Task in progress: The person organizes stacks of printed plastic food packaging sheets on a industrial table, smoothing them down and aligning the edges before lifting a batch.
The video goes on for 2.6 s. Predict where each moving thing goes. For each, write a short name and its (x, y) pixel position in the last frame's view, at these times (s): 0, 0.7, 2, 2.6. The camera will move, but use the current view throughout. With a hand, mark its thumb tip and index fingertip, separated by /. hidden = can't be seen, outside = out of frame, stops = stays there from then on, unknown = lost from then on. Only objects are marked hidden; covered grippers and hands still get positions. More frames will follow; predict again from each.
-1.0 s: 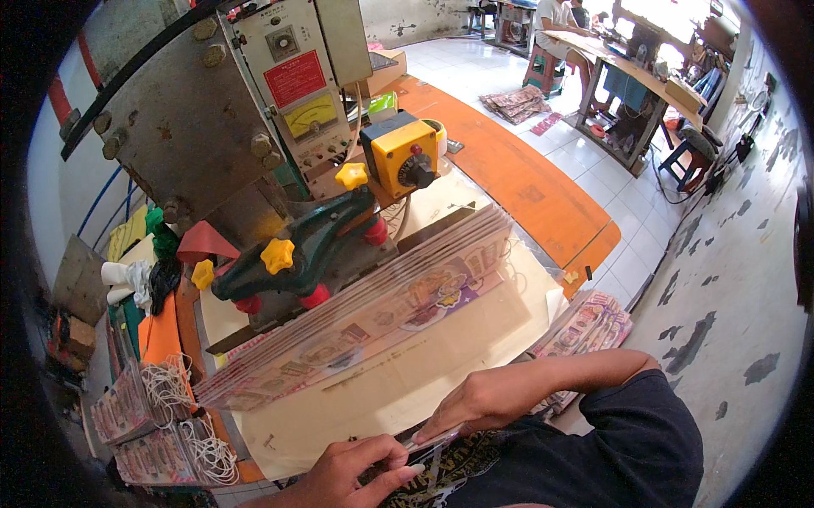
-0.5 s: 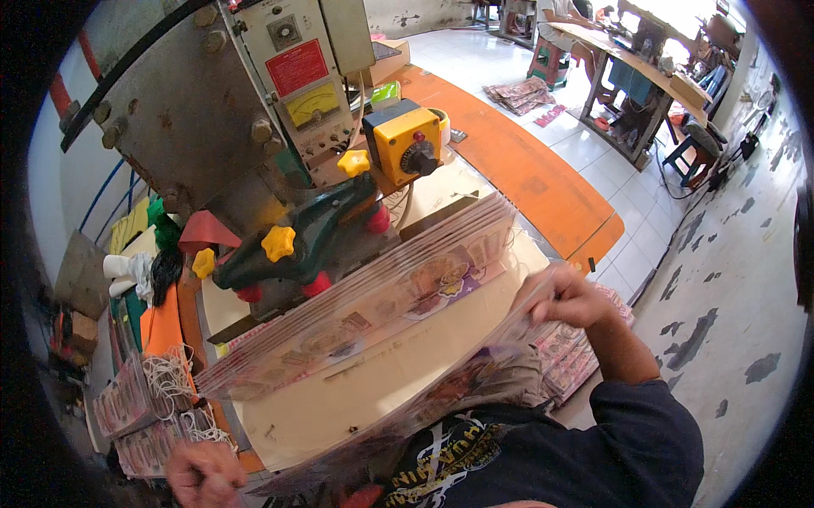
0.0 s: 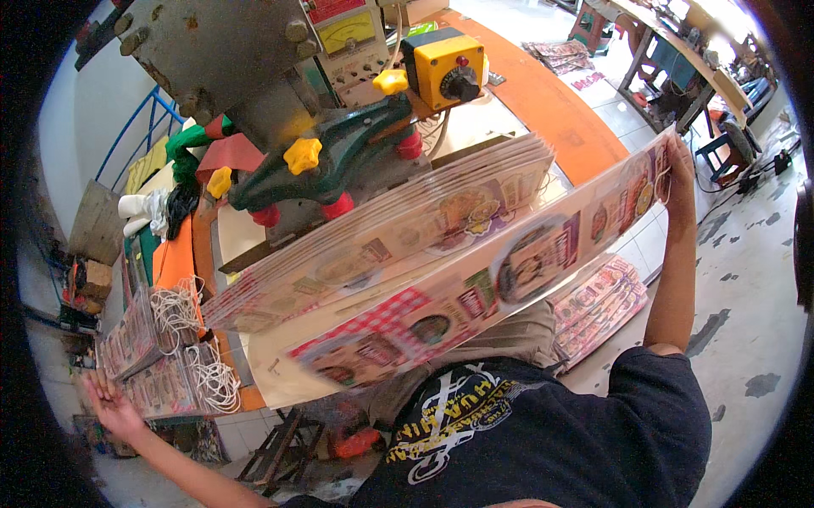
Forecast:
long printed plastic packaging sheet: (502, 273) (580, 241) (444, 257) (381, 311)
left hand: (87, 377)/(92, 382) (93, 412)/(101, 416) (306, 297)/(280, 296) (207, 322)/(229, 330)
right hand: (671, 138)/(658, 135) (686, 141)/(673, 145) (629, 130)/(614, 131) (619, 167)/(601, 156)

